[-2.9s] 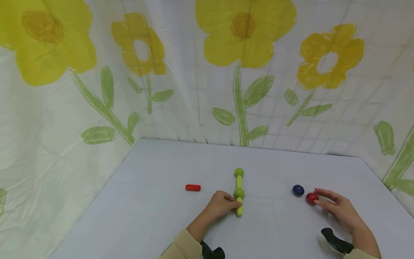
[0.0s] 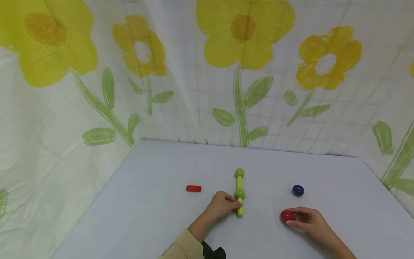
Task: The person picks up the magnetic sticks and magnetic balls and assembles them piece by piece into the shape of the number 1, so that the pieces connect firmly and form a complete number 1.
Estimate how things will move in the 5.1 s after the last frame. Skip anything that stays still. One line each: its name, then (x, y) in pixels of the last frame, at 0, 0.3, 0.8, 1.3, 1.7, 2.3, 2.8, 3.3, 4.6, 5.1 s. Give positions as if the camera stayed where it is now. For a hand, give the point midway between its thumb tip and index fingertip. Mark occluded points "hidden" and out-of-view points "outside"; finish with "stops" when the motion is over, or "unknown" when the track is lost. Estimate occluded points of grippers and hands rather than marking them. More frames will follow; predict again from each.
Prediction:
red magnetic ball: (287, 216) (276, 218) (258, 221) (244, 222) (241, 222) stops
left hand: (237, 207) (237, 207) (237, 207) (237, 207) (237, 206) (237, 206) (237, 206) (237, 206) (208, 181) (192, 179)
right hand: (285, 217) (275, 219) (256, 221) (242, 223) stops

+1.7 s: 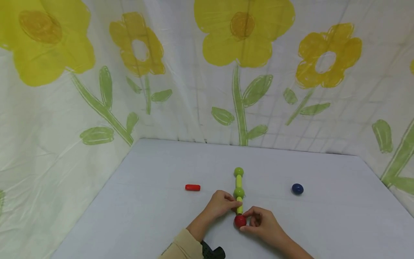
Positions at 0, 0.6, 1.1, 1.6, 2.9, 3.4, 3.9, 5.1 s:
left hand: (236, 206) (236, 205) (237, 206) (237, 205) (207, 181) (191, 179) (186, 184) (189, 189)

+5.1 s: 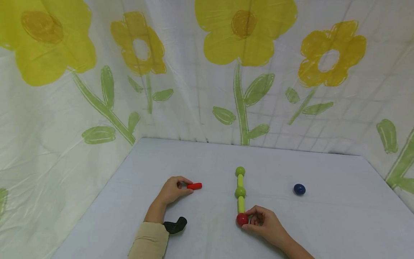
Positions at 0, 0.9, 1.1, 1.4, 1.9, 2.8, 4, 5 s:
green ball-and-stick magnetic chain: (241, 191) (241, 191) (240, 190) (240, 189) (240, 185) (239, 178) stops
red magnetic ball: (242, 219) (242, 220) (242, 219) (242, 217) (241, 211) (241, 203) stops
red magnetic stick: (194, 186) (194, 185) (194, 183) (195, 181) (201, 185) (215, 189) (230, 213) (239, 216)
left hand: (190, 188) (191, 187) (192, 185) (192, 184) (198, 187) (211, 193) (227, 215) (237, 219)
right hand: (242, 221) (241, 221) (241, 220) (241, 219) (240, 213) (240, 205) stops

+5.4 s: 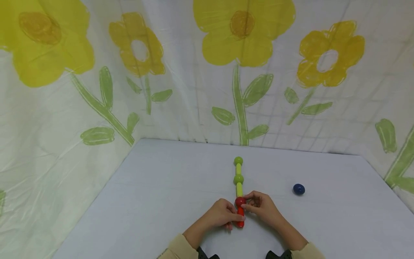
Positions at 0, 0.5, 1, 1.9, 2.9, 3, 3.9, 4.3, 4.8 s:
right hand: (240, 203) (240, 203) (240, 203) (241, 201) (289, 182) (293, 182) (298, 188) stops

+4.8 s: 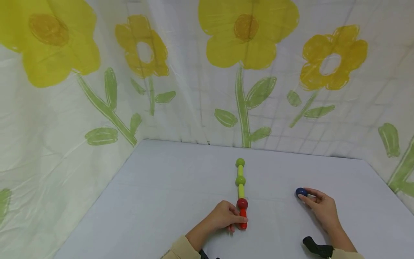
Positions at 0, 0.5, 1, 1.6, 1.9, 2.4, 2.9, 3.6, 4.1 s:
blue magnetic ball: (301, 193) (293, 197) (286, 202) (273, 212) (265, 217) (256, 225) (253, 230) (244, 234) (244, 233)
right hand: (300, 192) (291, 196) (283, 201) (270, 212) (262, 217) (253, 224) (249, 229) (241, 233) (241, 233)

